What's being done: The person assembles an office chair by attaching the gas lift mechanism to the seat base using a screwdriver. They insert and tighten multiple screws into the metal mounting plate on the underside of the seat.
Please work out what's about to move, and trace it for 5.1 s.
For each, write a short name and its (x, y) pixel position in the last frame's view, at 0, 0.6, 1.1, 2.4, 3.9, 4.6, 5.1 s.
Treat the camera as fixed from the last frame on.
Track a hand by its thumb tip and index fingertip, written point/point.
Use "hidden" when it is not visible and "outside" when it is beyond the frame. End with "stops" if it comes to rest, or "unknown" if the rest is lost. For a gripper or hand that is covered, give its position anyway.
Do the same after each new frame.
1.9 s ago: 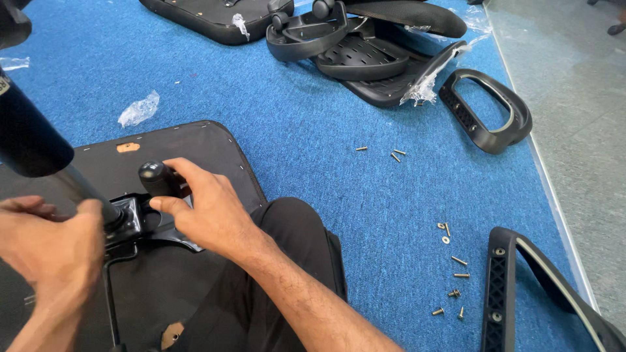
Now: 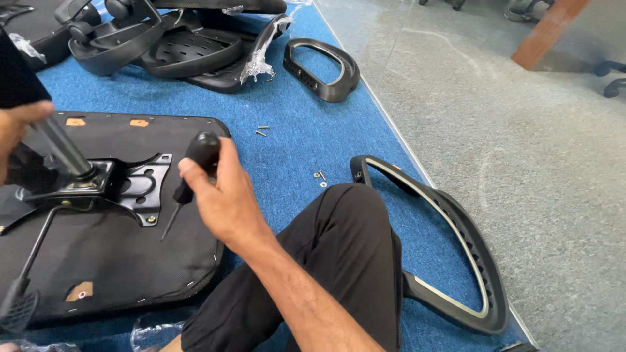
black-handled screwdriver: (190, 183) (227, 280) (232, 265) (50, 213) (184, 148) (154, 167) (183, 120)
black chair seat with gas lift and mounting plate: (78, 200) (97, 205) (104, 199) (104, 178) stops
small metal screw: (151, 219) (167, 218) (172, 208) hidden (163, 167) stops
left hand: (14, 144)/(10, 133) (18, 283)/(22, 292) (40, 278)/(48, 280) (86, 237)/(97, 216) (191, 231)/(190, 222) (165, 221)/(162, 206) (157, 192)/(160, 179)
right hand: (186, 161)/(199, 150) (202, 253)/(218, 257) (212, 246)/(223, 235) (1, 200)/(29, 176) (179, 112)/(176, 142) (134, 157)/(141, 161) (189, 80)/(181, 109)

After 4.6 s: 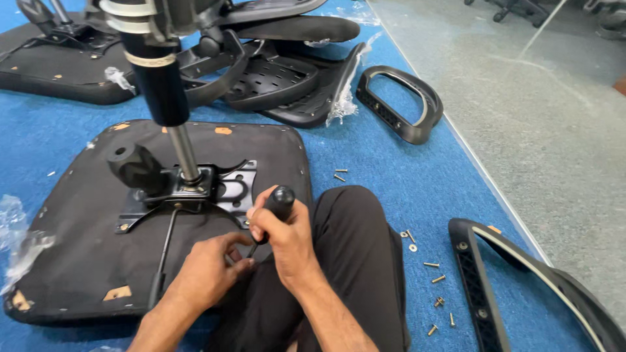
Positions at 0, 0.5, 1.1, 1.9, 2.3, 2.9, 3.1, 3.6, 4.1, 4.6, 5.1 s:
black-handled screwdriver: (269, 220) (294, 171) (277, 173) (260, 173) (261, 172) (261, 170) (253, 172) (257, 174) (255, 169) (253, 165) (249, 164)
small metal screw: (277, 221) (277, 221) (269, 198) hidden hidden hidden hidden hidden hidden hidden hidden
left hand: (251, 263)/(247, 245) (235, 225)/(237, 212) (260, 225)/(258, 216) (263, 218)/(257, 217) (264, 219)/(258, 216) (264, 219)/(257, 217) (265, 216)/(256, 217) (264, 213)/(256, 213) (265, 217)/(259, 219) stops
right hand: (252, 210)/(257, 213) (306, 135)/(290, 160) (275, 138)/(271, 169) (256, 139)/(243, 159) (259, 139)/(251, 165) (252, 143)/(246, 166) (246, 146)/(242, 170) (248, 151)/(247, 175) (254, 140)/(244, 165) (242, 161)/(230, 142) (236, 164)/(229, 143)

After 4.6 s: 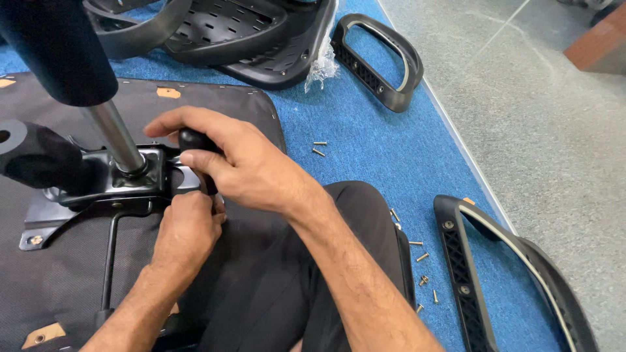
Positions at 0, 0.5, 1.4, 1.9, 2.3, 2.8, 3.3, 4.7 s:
black-handled screwdriver: (201, 161) (194, 158) (197, 168) (202, 166) (201, 165) (205, 169) (202, 182) (199, 166)
left hand: (222, 213)/(214, 214) (227, 211)/(215, 210) (206, 228)/(206, 212) (216, 217)/(209, 211) (218, 217)/(211, 214) (220, 213)/(210, 214) (217, 217)/(209, 217) (213, 216)/(207, 211)
right hand: (181, 157)/(158, 128) (173, 160)/(157, 128) (172, 161)/(161, 112) (195, 161)/(169, 99) (200, 161)/(165, 107) (204, 159)/(182, 114) (182, 170)/(161, 131) (198, 148)/(158, 119)

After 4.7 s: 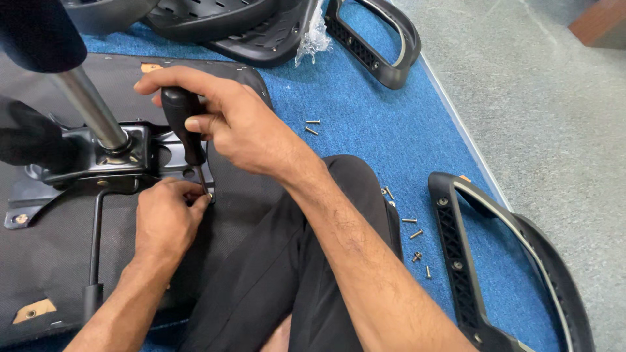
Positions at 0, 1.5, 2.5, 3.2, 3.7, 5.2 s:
black-handled screwdriver: (191, 142) (186, 141) (188, 145) (193, 149) (191, 145) (179, 135)
small metal screw: (209, 197) (208, 196) (209, 197) (198, 202) (201, 201) (201, 194)
left hand: (207, 196)/(201, 192) (200, 195)/(201, 181) (203, 188)/(199, 179) (206, 166)/(187, 155) (197, 150)/(189, 137) (198, 138)/(176, 116)
right hand: (189, 124)/(145, 91) (186, 126)/(135, 75) (195, 121)/(142, 82) (202, 131)/(165, 96) (177, 125)/(166, 79) (149, 123)/(166, 83)

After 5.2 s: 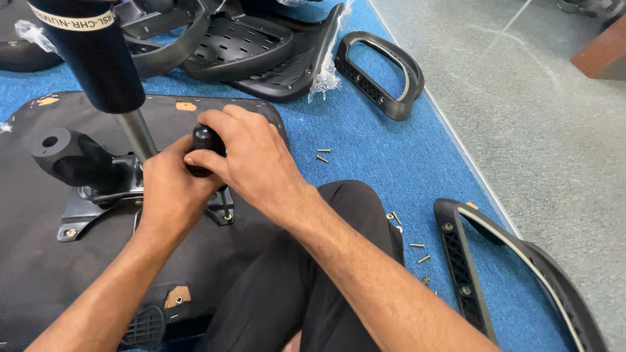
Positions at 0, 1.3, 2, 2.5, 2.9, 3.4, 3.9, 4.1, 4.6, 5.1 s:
black-handled screwdriver: (210, 166) (220, 173) (225, 172) (226, 174) (224, 174) (226, 175) (217, 183) (215, 189) (207, 188) (209, 186)
left hand: (225, 168)/(207, 150) (227, 174)/(216, 169) (231, 179)/(211, 152) (235, 180)/(224, 167) (222, 181)/(220, 158) (221, 192)/(217, 172) (220, 209)/(214, 198) (220, 220)/(214, 214) (219, 226)/(211, 220) (220, 222)/(206, 220)
right hand: (188, 157)/(203, 124) (179, 153)/(216, 132) (210, 146)/(208, 128) (193, 151)/(233, 138) (229, 147)/(203, 137) (237, 143)/(208, 141) (230, 165)/(208, 164) (210, 173)/(191, 163) (192, 180)/(176, 150) (212, 161)/(180, 144)

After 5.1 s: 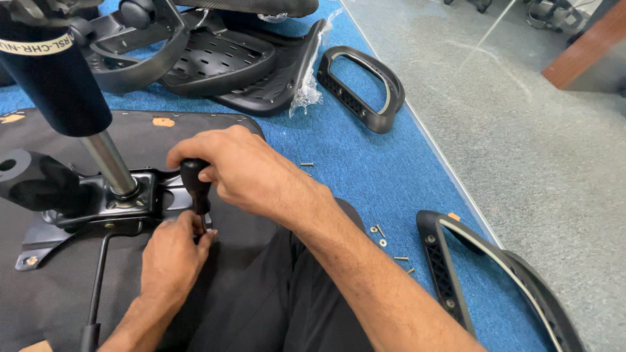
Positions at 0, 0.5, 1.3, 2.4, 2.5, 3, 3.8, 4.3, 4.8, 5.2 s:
black-handled screwdriver: (200, 198) (207, 190) (203, 189) (201, 190) (199, 191) (197, 186) (201, 190) (202, 188) (207, 187) (206, 192)
left hand: (212, 233)/(198, 232) (215, 231)/(206, 228) (214, 230)/(205, 226) (213, 232)/(205, 229) (213, 231)/(204, 228) (214, 230)/(203, 228) (215, 233)/(206, 229) stops
right hand: (203, 174)/(171, 157) (204, 166)/(186, 149) (193, 171)/(179, 149) (185, 179)/(160, 141) (189, 177)/(165, 146) (192, 171)/(171, 148) (177, 175)/(184, 150) (159, 141)/(190, 170) (190, 124)/(195, 151) (193, 130)/(195, 156)

